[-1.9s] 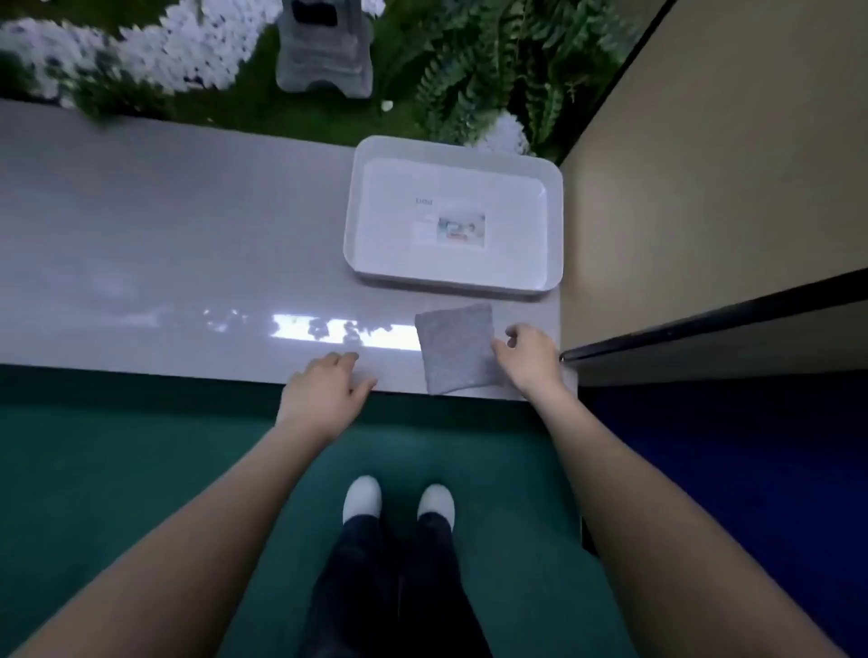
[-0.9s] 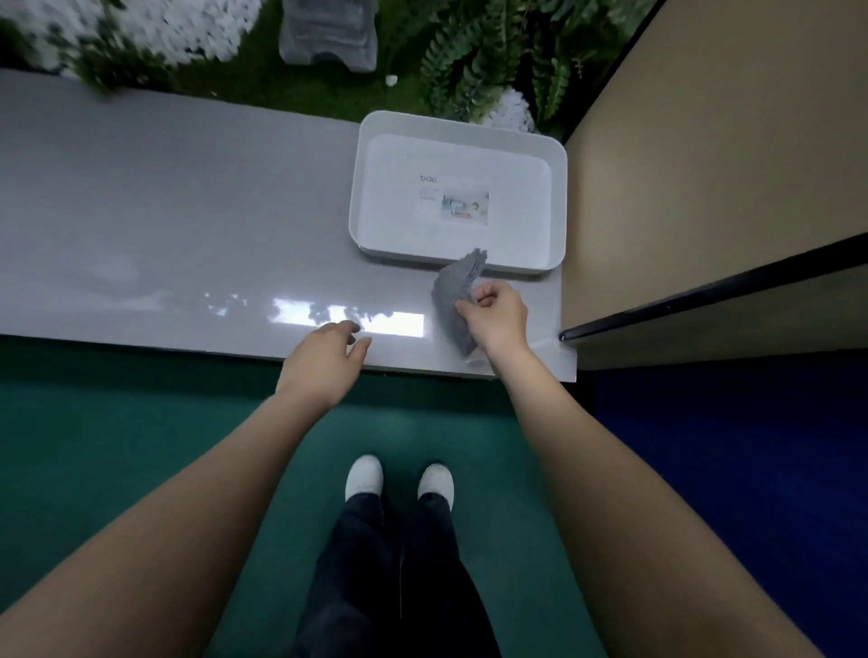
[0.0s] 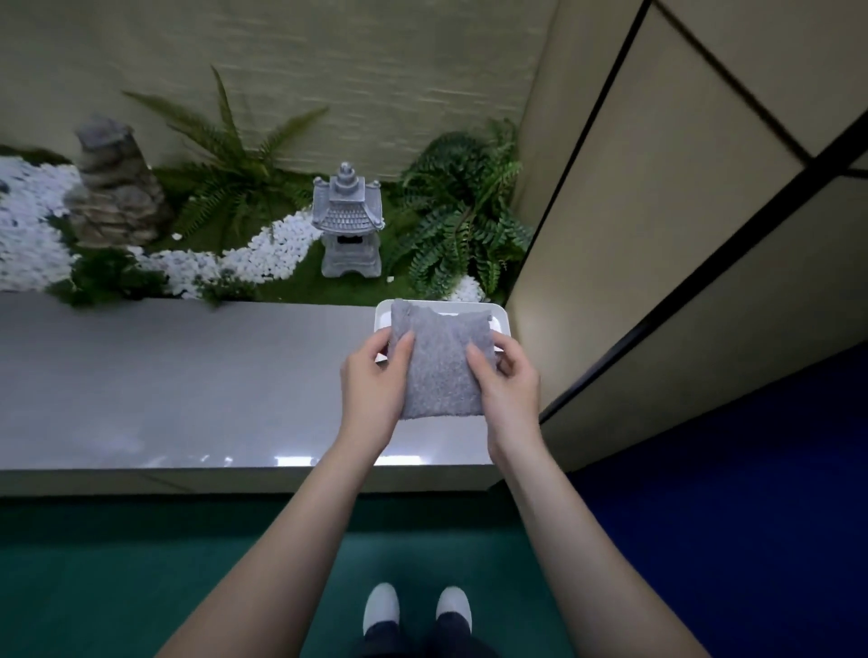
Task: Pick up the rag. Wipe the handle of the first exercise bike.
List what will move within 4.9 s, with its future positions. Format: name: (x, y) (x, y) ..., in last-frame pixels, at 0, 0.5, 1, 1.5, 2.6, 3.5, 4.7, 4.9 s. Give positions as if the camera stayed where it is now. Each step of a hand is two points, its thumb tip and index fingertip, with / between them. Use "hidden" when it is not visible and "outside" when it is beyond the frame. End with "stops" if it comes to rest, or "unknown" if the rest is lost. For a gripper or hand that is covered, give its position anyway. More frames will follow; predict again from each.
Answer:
gray rag: (441, 361) (405, 416) (492, 505) outside hidden hidden hidden hidden
left hand: (411, 330)/(417, 355) (394, 414)/(385, 392) (464, 558)/(459, 530) outside unknown
right hand: (467, 346)/(472, 334) (413, 409)/(410, 404) (485, 483)/(486, 475) outside unknown

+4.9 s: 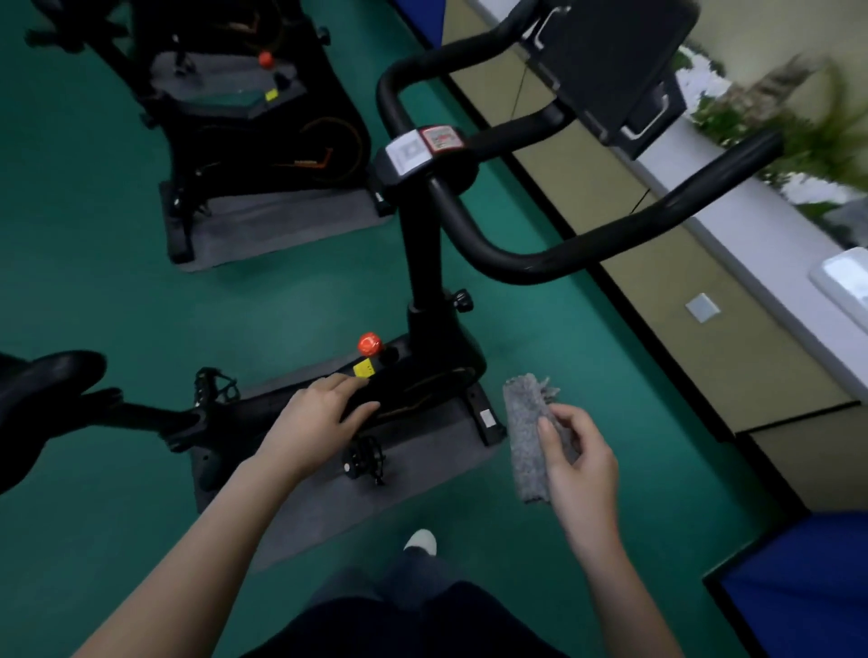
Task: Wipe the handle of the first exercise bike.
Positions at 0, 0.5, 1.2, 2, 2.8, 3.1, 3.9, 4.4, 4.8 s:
gray rag: (530, 437) (531, 402) (395, 226) (444, 177) (427, 174) (424, 186) (459, 205) (478, 230) (489, 246)
left hand: (374, 400)/(366, 377) (392, 324)/(386, 299) (355, 176)/(378, 179) (406, 160)/(426, 142) (411, 159)/(428, 142) (410, 160)/(427, 142) (419, 182)/(440, 145) (424, 196)/(442, 145) (426, 196)/(445, 148)
right hand: (540, 422)/(537, 414) (548, 390)/(549, 360) (417, 214)/(420, 186) (443, 177)/(451, 171) (421, 167)/(435, 164) (427, 178)/(437, 176) (476, 175)/(481, 164) (471, 195)/(467, 203) (482, 208)/(481, 219)

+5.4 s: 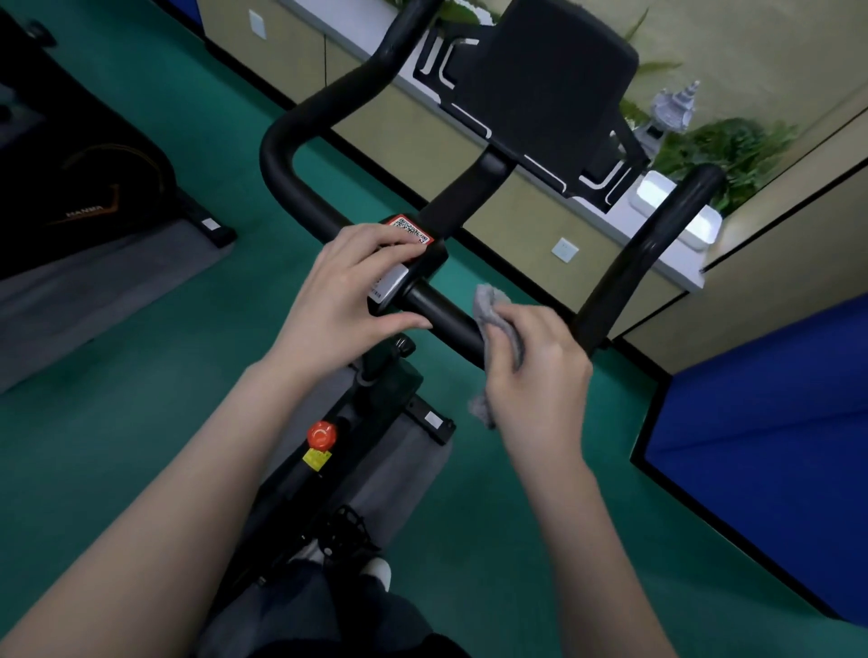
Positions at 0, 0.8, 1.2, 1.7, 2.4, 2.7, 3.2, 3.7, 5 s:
gray rag: (494, 347) (385, 356) (390, 363) (413, 381) (507, 414) (550, 393) (517, 328) (535, 352) (539, 376)
left hand: (434, 319)/(420, 246) (407, 301)/(416, 248) (400, 298)/(416, 248) (439, 327)/(457, 289) (474, 346)/(476, 313) (474, 346)/(477, 314) (471, 346)/(475, 313) (482, 353)/(477, 318) (513, 371)/(508, 342)
right hand: (501, 324)/(497, 310) (411, 340)/(412, 328) (411, 341)/(414, 330) (436, 360)/(439, 356) (531, 405)/(540, 396) (555, 386)/(564, 366) (522, 340)/(513, 323) (533, 330)/(518, 310) (539, 380)/(546, 363)

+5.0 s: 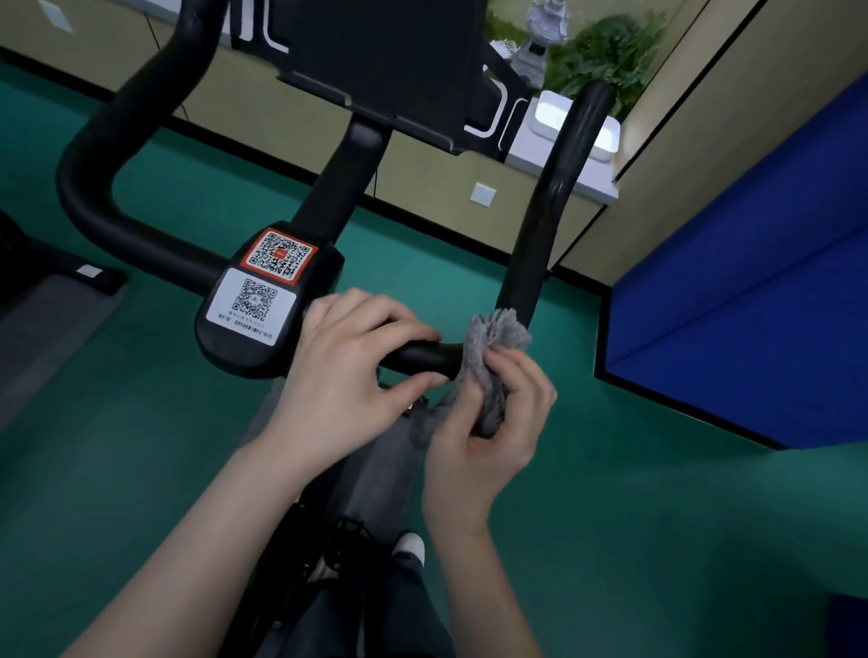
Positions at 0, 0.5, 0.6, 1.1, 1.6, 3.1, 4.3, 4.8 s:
gray rag: (480, 369) (484, 374) (485, 375) (488, 379) (509, 367) (494, 302) (559, 264) (556, 281)
left hand: (451, 372)/(438, 339) (448, 367)/(435, 339) (444, 369)/(433, 339) (445, 369)/(435, 341) (482, 354)/(460, 343) (509, 351)/(478, 343) (534, 298)/(511, 281) (536, 308)/(514, 282)

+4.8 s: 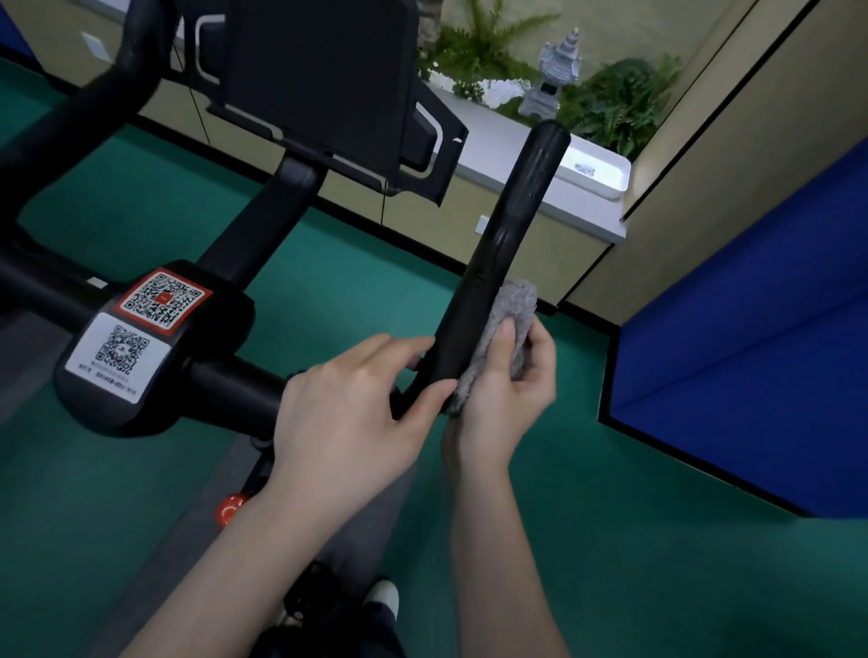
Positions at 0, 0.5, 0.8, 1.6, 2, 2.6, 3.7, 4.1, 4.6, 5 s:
gray rag: (498, 339) (432, 394) (434, 417) (469, 403) (495, 337) (497, 249) (452, 274) (454, 235) (499, 253) (521, 263)
left hand: (453, 376)/(440, 341) (450, 379)/(441, 345) (452, 379)/(436, 350) (455, 374)/(434, 351) (463, 339)/(452, 301) (467, 340)/(453, 301) (470, 338)/(455, 303) (471, 336)/(453, 298) (479, 302)/(469, 254) (478, 305)/(479, 259)
right hand: (507, 323)/(511, 310) (436, 359)/(431, 347) (433, 369)/(422, 353) (480, 367)/(471, 347) (489, 332)/(491, 302) (487, 261)/(474, 245) (440, 262)/(434, 271) (456, 234)/(443, 238) (510, 264)/(501, 239) (526, 268)/(535, 241)

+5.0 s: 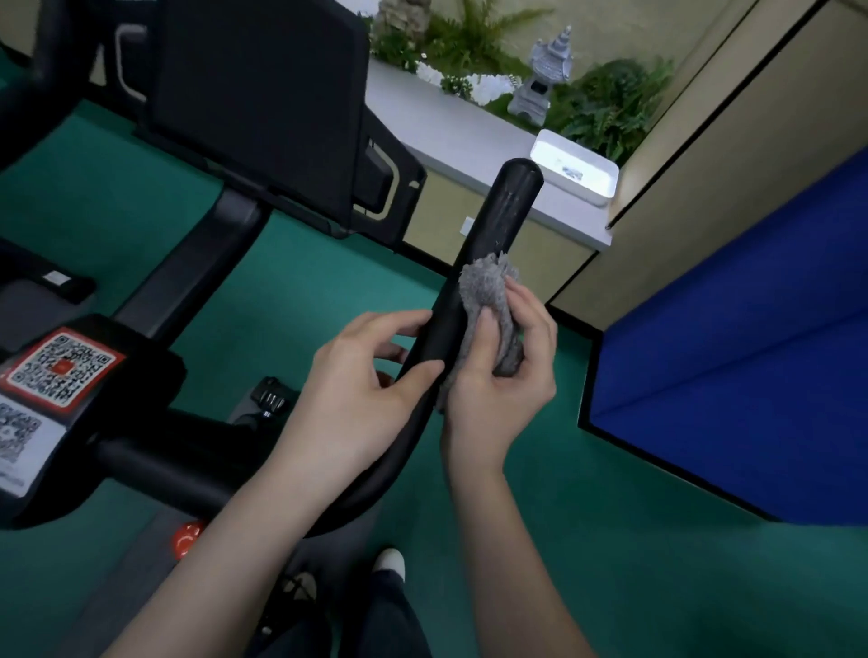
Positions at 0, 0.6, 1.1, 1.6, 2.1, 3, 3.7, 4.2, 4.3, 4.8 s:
gray rag: (486, 315) (491, 325) (461, 352) (450, 378) (456, 392) (454, 388) (462, 294) (459, 229) (472, 199) (477, 224)
left hand: (437, 362)/(439, 312) (448, 349)/(441, 293) (466, 338)/(454, 294) (467, 340)/(462, 287) (449, 382)/(443, 317) (448, 387)/(444, 310) (451, 374)/(431, 305) (452, 368)/(432, 304) (452, 370)/(431, 303) (455, 299)/(436, 256)
right hand: (491, 320)/(500, 294) (496, 318)/(505, 304) (465, 311)/(461, 298) (443, 336)/(431, 308) (453, 342)/(434, 320) (457, 340)/(440, 318) (466, 306)/(448, 280) (471, 249)/(451, 234) (477, 222)/(456, 208) (488, 240)/(476, 218)

